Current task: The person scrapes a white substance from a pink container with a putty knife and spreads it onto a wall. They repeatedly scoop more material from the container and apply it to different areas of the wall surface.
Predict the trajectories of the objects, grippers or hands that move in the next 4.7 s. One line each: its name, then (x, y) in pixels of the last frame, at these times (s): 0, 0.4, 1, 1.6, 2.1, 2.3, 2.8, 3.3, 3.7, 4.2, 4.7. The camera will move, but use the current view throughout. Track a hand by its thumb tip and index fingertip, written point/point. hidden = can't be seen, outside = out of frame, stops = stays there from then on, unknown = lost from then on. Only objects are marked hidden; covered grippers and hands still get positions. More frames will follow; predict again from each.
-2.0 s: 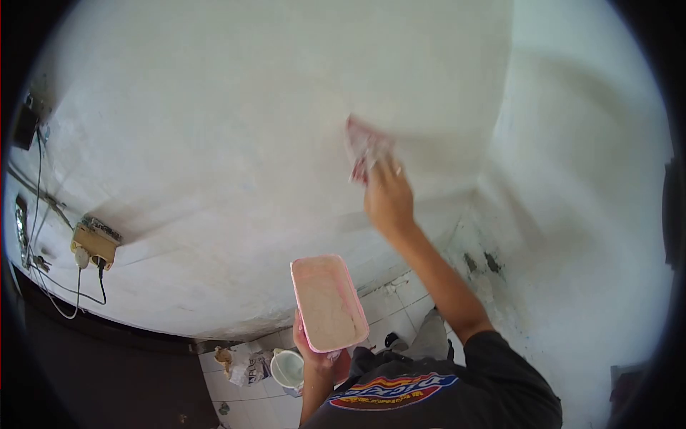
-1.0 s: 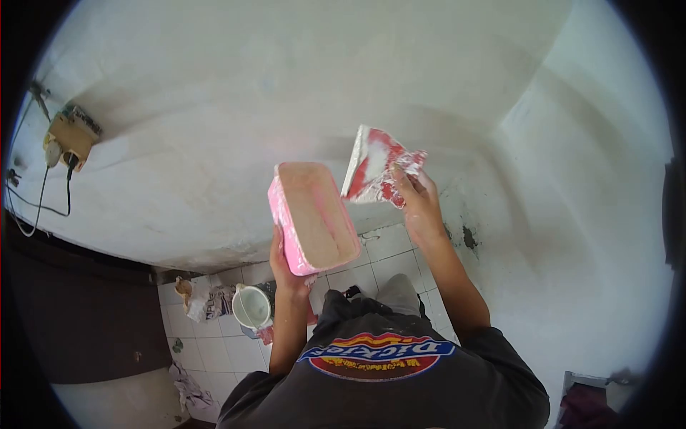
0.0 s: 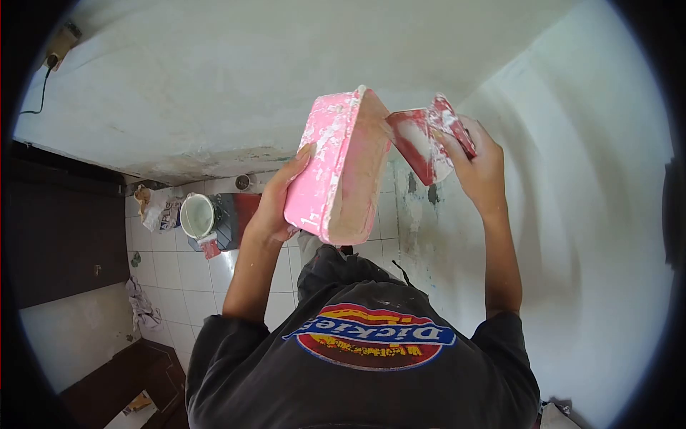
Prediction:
pink plastic container: (338, 165) (337, 169) (313, 179) (231, 153) (200, 158) (196, 160) (192, 158) (189, 149) (187, 149) (174, 142) (180, 117)
red putty knife: (427, 142) (393, 172) (369, 205) (363, 77) (307, 59) (262, 68) (286, 49) (302, 39) (327, 46) (259, 36) (388, 21)
left hand: (301, 149)/(324, 146) (324, 145)/(336, 151) (288, 167)/(309, 167) (198, 150)/(221, 144) (172, 155)/(190, 146) (171, 157)/(191, 149) (166, 156)/(183, 147) (163, 147)/(182, 137) (161, 145)/(181, 136) (148, 147)/(166, 133) (149, 131)/(182, 113)
right hand: (449, 136)/(453, 122) (409, 160)/(408, 150) (383, 187)/(369, 185) (363, 87)/(359, 87) (297, 76)/(307, 63) (261, 87)/(268, 68) (277, 69)/(289, 56) (289, 58)/(301, 45) (303, 62)/(318, 50) (271, 38)/(270, 35) (400, 32)/(408, 26)

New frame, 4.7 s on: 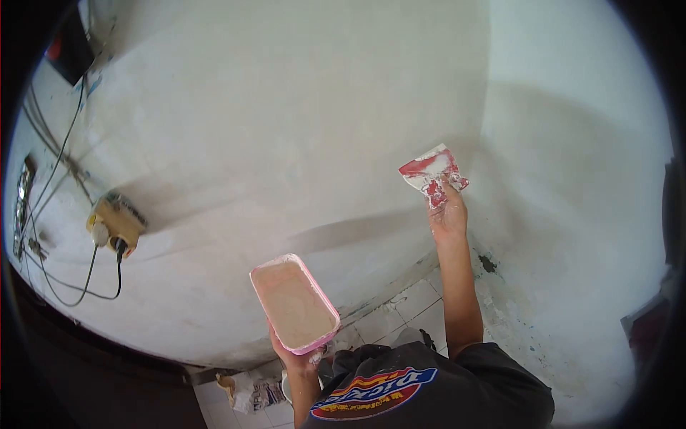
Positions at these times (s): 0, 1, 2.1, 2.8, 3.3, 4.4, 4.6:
pink plastic container: (295, 304) (367, 259) (367, 275) (366, 269) (369, 270) (384, 262) (386, 259)
red putty knife: (432, 174) (446, 191) (435, 188) (438, 169) (437, 168) (421, 191) (432, 195)
left hand: (268, 322)/(292, 300) (358, 278)/(370, 253) (365, 290)/(368, 272) (357, 279)/(369, 265) (360, 280)/(373, 265) (381, 272)/(387, 259) (381, 269)/(390, 257)
right hand: (445, 178)/(443, 171) (447, 193)/(442, 195) (440, 195)/(439, 193) (435, 181)/(437, 176) (438, 181)/(439, 176) (424, 204)/(425, 196) (437, 199)/(433, 197)

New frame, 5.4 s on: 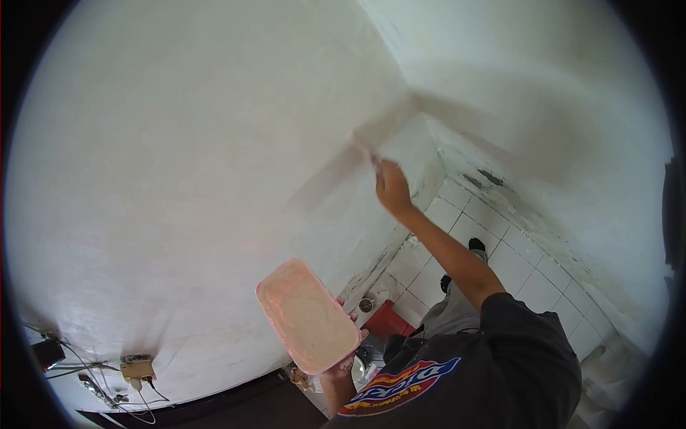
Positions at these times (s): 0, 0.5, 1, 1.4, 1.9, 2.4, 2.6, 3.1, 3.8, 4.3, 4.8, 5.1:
pink plastic container: (308, 315) (312, 315) (311, 315) (317, 309) (350, 264) (372, 271) (391, 268) (395, 272) (393, 267) (385, 270) (377, 275) (375, 275)
red putty knife: (367, 150) (371, 137) (399, 86) (378, 157) (384, 248) (446, 182) (437, 183) (440, 241) (449, 219) (425, 145) (416, 162) (414, 151)
left hand: (293, 341)/(318, 298) (296, 338)/(318, 298) (294, 337)/(316, 298) (296, 336)/(317, 297) (314, 290)/(324, 261) (340, 305)/(347, 271) (356, 301)/(363, 268) (368, 277)/(376, 257) (368, 280)/(382, 266) (350, 281)/(361, 264) (343, 281)/(354, 266) (341, 281)/(352, 265)
right hand: (379, 169)/(376, 157) (381, 156)/(380, 146) (404, 105)/(405, 96) (388, 159)/(386, 157) (428, 246)/(396, 238) (465, 182)/(451, 173) (446, 171)/(436, 149) (440, 227)/(426, 217) (451, 208)/(441, 206) (428, 150)/(425, 150) (423, 172)/(422, 164) (419, 167)/(418, 159)

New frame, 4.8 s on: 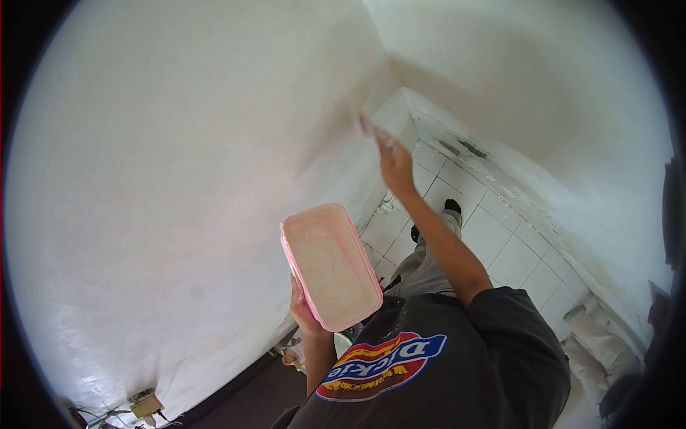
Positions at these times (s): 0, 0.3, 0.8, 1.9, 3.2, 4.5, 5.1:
pink plastic container: (331, 267) (329, 267) (328, 265) (306, 240) (374, 301) (396, 335) (399, 334)
red putty knife: (370, 127) (367, 113) (369, 104) (425, 193) (388, 135) (362, 112) (362, 139)
left hand: (292, 278)/(304, 258) (290, 278)/(302, 257) (288, 278)/(302, 255) (272, 271)/(282, 238) (352, 321)/(358, 298) (373, 356)/(377, 336) (376, 355)/(378, 336)
right hand: (380, 138)/(378, 128) (375, 131)/(374, 122) (378, 118)/(378, 109) (435, 195)/(414, 185) (397, 136)/(388, 126) (363, 136)/(358, 120) (362, 160)/(357, 142)

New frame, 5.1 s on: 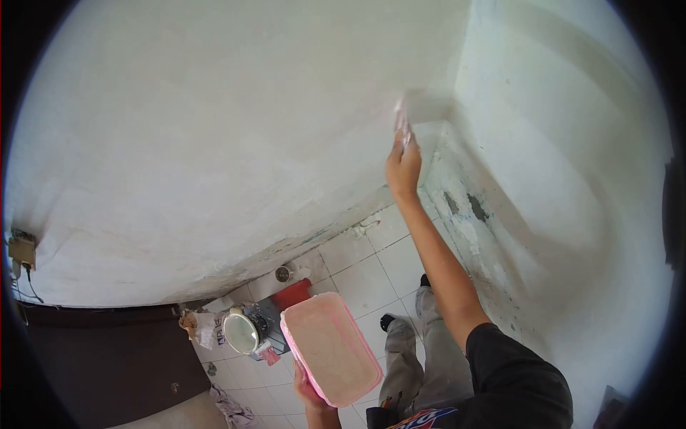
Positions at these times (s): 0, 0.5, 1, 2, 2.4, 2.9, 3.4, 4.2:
pink plastic container: (331, 349) (327, 357) (321, 362) (284, 344) (281, 317) (310, 306) (312, 272) (239, 288)
red putty knife: (402, 121) (374, 136) (334, 150) (340, 255) (416, 249) (414, 174) (393, 287) hidden
left hand: (294, 361)/(305, 340) (292, 367)/(305, 349) (288, 371)/(302, 353) (237, 361)/(260, 329) (226, 345)/(248, 305) (239, 335)/(273, 280) (267, 260)/(300, 248) (198, 307)/(225, 278)
right hand: (390, 140)/(395, 122) (372, 155)/(376, 131) (343, 167)/(344, 145) (367, 278)/(352, 259) (438, 272)/(411, 256) (433, 137)/(423, 100) (378, 273)/(367, 251) unknown

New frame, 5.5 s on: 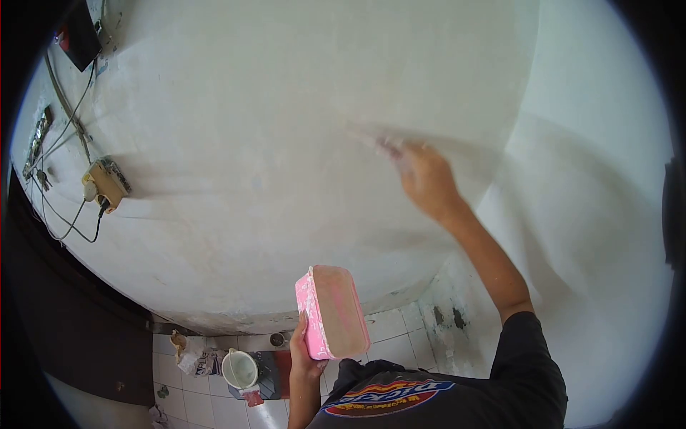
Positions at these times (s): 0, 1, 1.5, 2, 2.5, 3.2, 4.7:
pink plastic container: (332, 312) (325, 297) (333, 317) (356, 352) (319, 359) (233, 347) (220, 345)
red putty knife: (381, 145) (371, 255) (391, 309) (402, 309) (358, 371) (279, 213) (169, 159)
left hand: (300, 312)/(319, 306) (295, 304)/(312, 290) (303, 331)/(318, 311) (327, 363)/(334, 344) (295, 356)/(312, 355) (210, 349)/(223, 339) (198, 347)/(213, 338)
right hand: (405, 155)/(399, 140) (387, 247)/(379, 252) (411, 316)/(394, 310) (415, 304)/(413, 288) (356, 362)/(350, 355) (285, 227)/(288, 212) (187, 186)/(175, 166)

